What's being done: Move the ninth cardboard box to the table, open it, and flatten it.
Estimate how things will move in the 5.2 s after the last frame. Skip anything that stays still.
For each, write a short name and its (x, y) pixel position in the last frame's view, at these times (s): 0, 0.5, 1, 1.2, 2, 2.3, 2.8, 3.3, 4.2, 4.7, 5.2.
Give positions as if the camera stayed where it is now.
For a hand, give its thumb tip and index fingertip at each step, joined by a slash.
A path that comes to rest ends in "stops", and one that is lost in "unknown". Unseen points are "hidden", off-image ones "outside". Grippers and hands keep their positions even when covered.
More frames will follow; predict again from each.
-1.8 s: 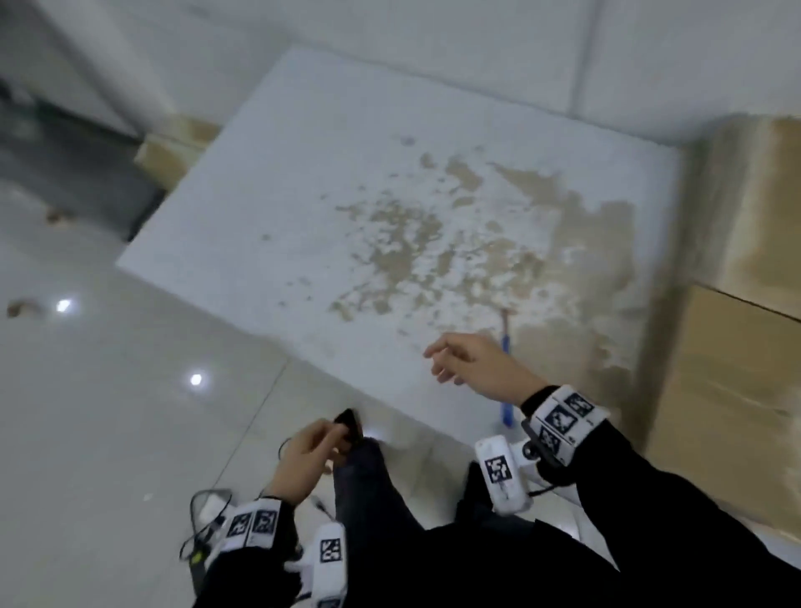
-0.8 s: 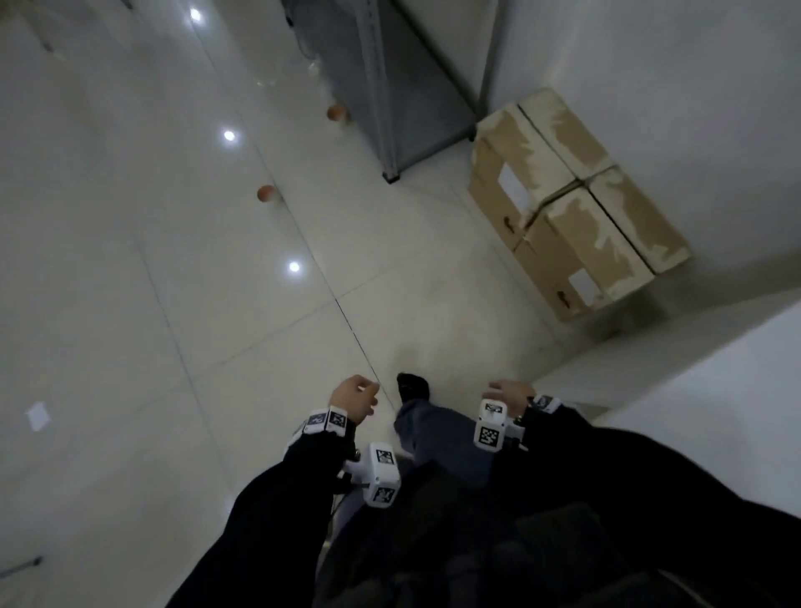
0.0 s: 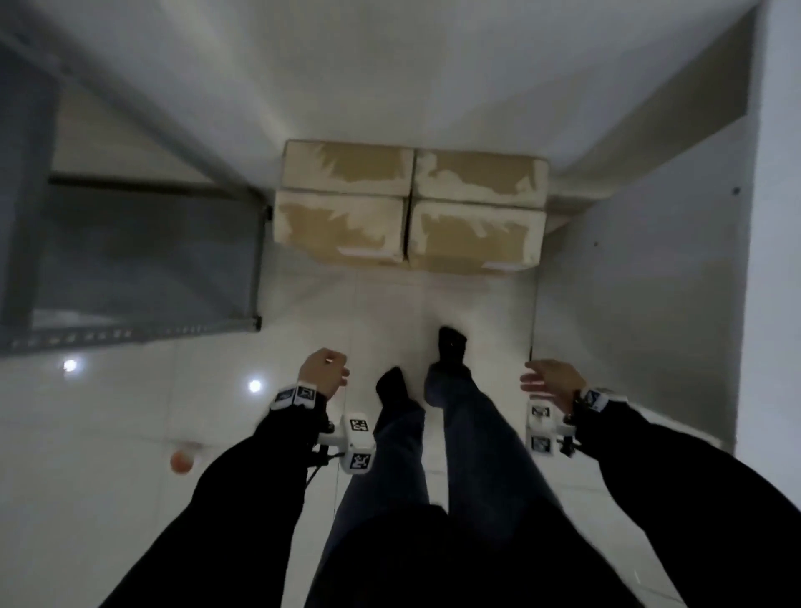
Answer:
brown cardboard box with torn patches: (478, 211) (479, 201) (476, 204) (477, 204) (517, 218) outside outside outside outside outside outside
left hand: (342, 358)/(346, 361) (430, 190)/(416, 203) (431, 182)/(415, 195) (432, 190)/(418, 202) (382, 145)/(373, 145) (760, 26)/(702, 12) outside outside outside outside outside
right hand: (530, 365)/(524, 366) (537, 187)/(543, 207) (536, 200)/(538, 207) (536, 199)/(538, 206) (700, 249)/(701, 210) outside outside outside outside outside outside

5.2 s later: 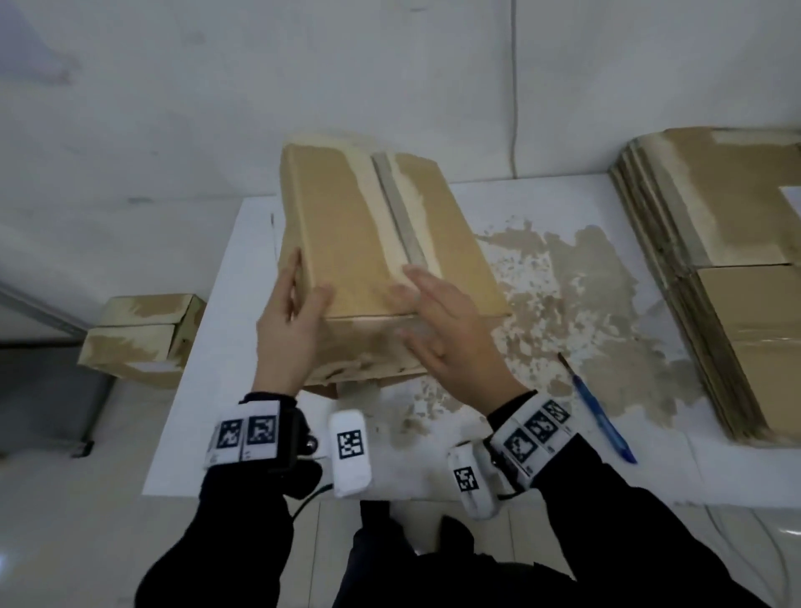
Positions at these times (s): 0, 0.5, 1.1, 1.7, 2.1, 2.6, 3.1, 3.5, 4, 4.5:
brown cardboard box with torn patches: (386, 261) (356, 280) (326, 279) (316, 272) (340, 271) (334, 277) (329, 274) (330, 276) (341, 279) (349, 281)
blue utility knife: (598, 410) (547, 338) (324, 201) (328, 229) (383, 334) (391, 368) (381, 367) (397, 374) (388, 359) hidden
left hand: (326, 276)/(300, 243) (279, 332)/(271, 308) (297, 263)/(283, 231) (290, 262)/(277, 226) (297, 263)/(277, 224) (345, 310)/(358, 300) (346, 303)/(353, 294) (356, 296)/(378, 272) (342, 275)/(352, 262) (371, 276)/(368, 291)
right hand: (398, 325)/(393, 282) (549, 347)/(548, 358) (324, 197)/(324, 194) (322, 217)/(322, 213) (379, 336)/(361, 324) (384, 374)/(374, 345) (379, 372)/(371, 349) (392, 384)/(381, 352) (405, 381)/(378, 355) (423, 425)/(394, 388)

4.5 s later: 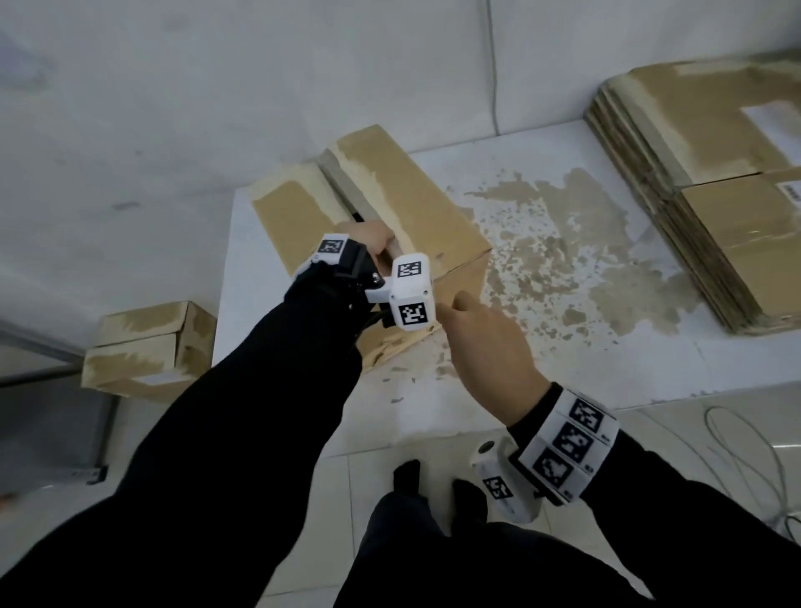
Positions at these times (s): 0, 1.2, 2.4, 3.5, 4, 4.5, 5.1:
brown cardboard box with torn patches: (372, 238) (375, 244) (359, 264) (365, 267) (369, 273) (375, 274) (367, 280)
blue utility knife: hidden (516, 226) (517, 248) (513, 260) (489, 258) (550, 300) (549, 313)
left hand: (392, 230)/(391, 245) (356, 228)/(352, 208) (419, 246)/(414, 210) (399, 236)/(435, 201) (401, 237)/(446, 204) (410, 253)/(380, 259) (414, 245)/(349, 263)
right hand: (468, 352)/(435, 324) (508, 227)/(504, 226) (522, 251)/(498, 234) (521, 258)/(489, 246) (519, 281)/(478, 257) (564, 325)/(544, 289) (465, 267)/(451, 262)

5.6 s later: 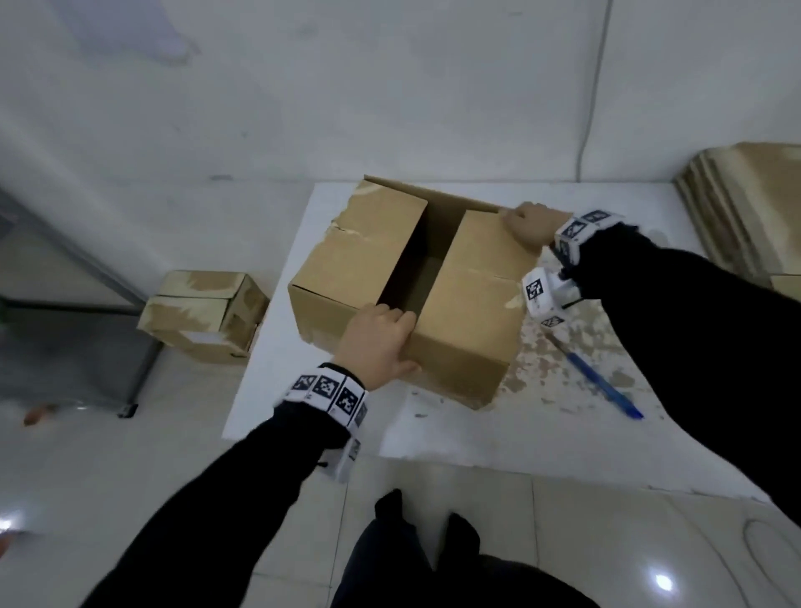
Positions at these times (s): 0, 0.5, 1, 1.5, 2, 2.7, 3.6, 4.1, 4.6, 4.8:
brown cardboard box with torn patches: (419, 288) (422, 276) (402, 289) (411, 228) (387, 275) (422, 266) (397, 271) (402, 284) (399, 283) (418, 272)
left hand: (422, 366)/(403, 334) (419, 375)/(405, 330) (278, 292)/(274, 279) (497, 179)/(477, 70) (449, 300)/(464, 212) (403, 307)/(420, 205) (412, 286)/(410, 253) (463, 327)/(412, 260) (441, 351)/(402, 283) (448, 305)/(415, 246)
right hand: (502, 215)/(522, 215) (511, 245)/(541, 261) (506, 324)/(509, 320) (473, 352)/(533, 328) (542, 373)/(524, 369) (560, 201)/(570, 199) (532, 283)/(530, 282) (511, 261)/(515, 250) (534, 204)/(530, 194) (549, 268)/(524, 253)

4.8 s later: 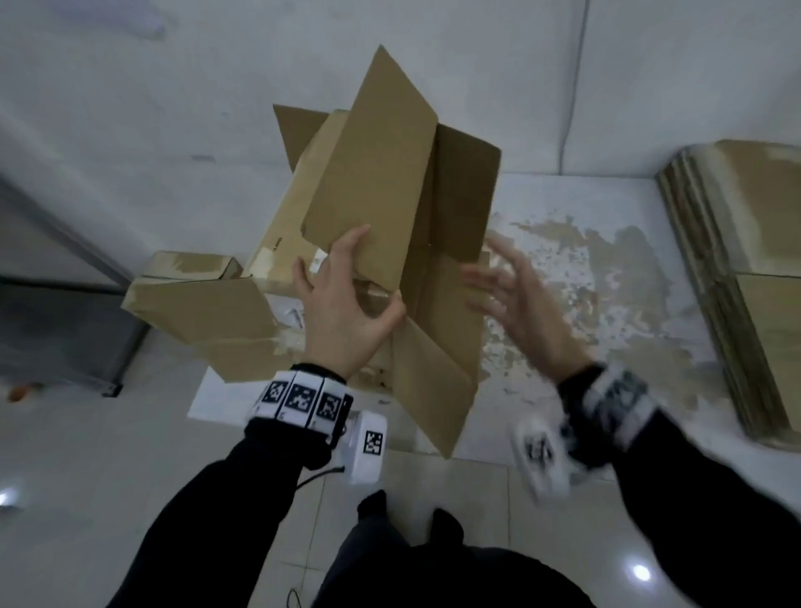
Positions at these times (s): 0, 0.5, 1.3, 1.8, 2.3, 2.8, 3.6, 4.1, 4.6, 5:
brown cardboard box with torn patches: (369, 257) (390, 251) (375, 252) (385, 257) (381, 261) (381, 272) outside outside outside outside
left hand: (398, 292)/(367, 230) (434, 308)/(427, 245) (357, 310)/(346, 274) (399, 238)/(402, 216) (342, 255)/(328, 227) (311, 240)/(291, 243) (714, 210)/(677, 219) outside/(764, 234) (747, 332)/(725, 317) (539, 577)/(546, 585)
right hand: (496, 257)/(479, 242) (464, 304)/(475, 290) (427, 312)/(447, 295) (404, 237)/(413, 218) (454, 266)/(479, 250) (495, 265)/(506, 266) outside outside outside (661, 468)/(643, 468)

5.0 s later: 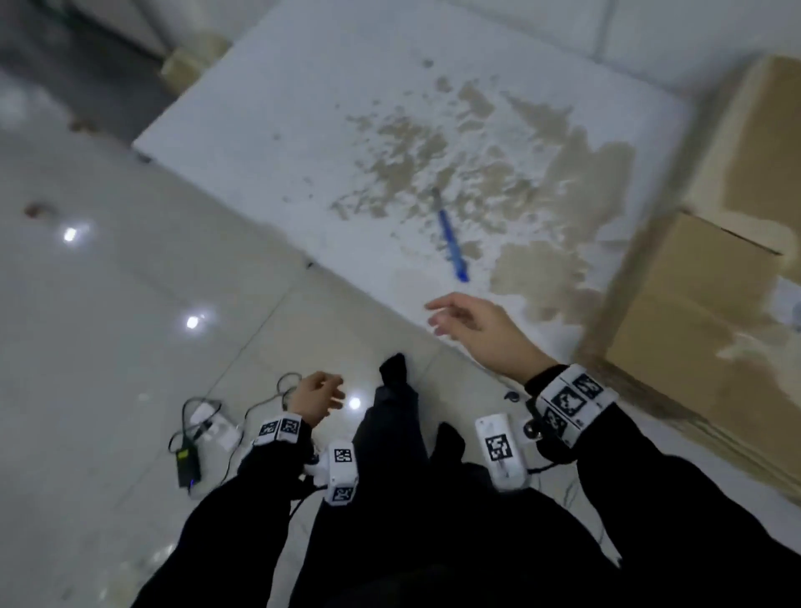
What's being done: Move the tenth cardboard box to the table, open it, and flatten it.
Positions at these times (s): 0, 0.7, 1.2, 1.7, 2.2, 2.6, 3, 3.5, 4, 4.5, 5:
brown cardboard box with wide pale band: (194, 63) (194, 63) (194, 63) (194, 63) (198, 57) (215, 73) (155, 16) outside outside (283, 28) outside
left hand: (340, 380)/(343, 388) (117, 379)/(127, 389) (11, 220)/(18, 225) (8, 137)/(12, 143) (170, 47)/(169, 56) (190, 58)/(188, 70) outside/(128, 11) outside outside outside outside
right hand: (442, 317)/(427, 310) (251, 287)/(249, 297) (122, 185)/(125, 192) (108, 85)/(110, 92) (229, 77)/(250, 99) (239, 76)/(254, 97) (193, 29)/(209, 53) outside outside/(179, 17) (345, 44)/(372, 83) (351, 91)/(383, 121)

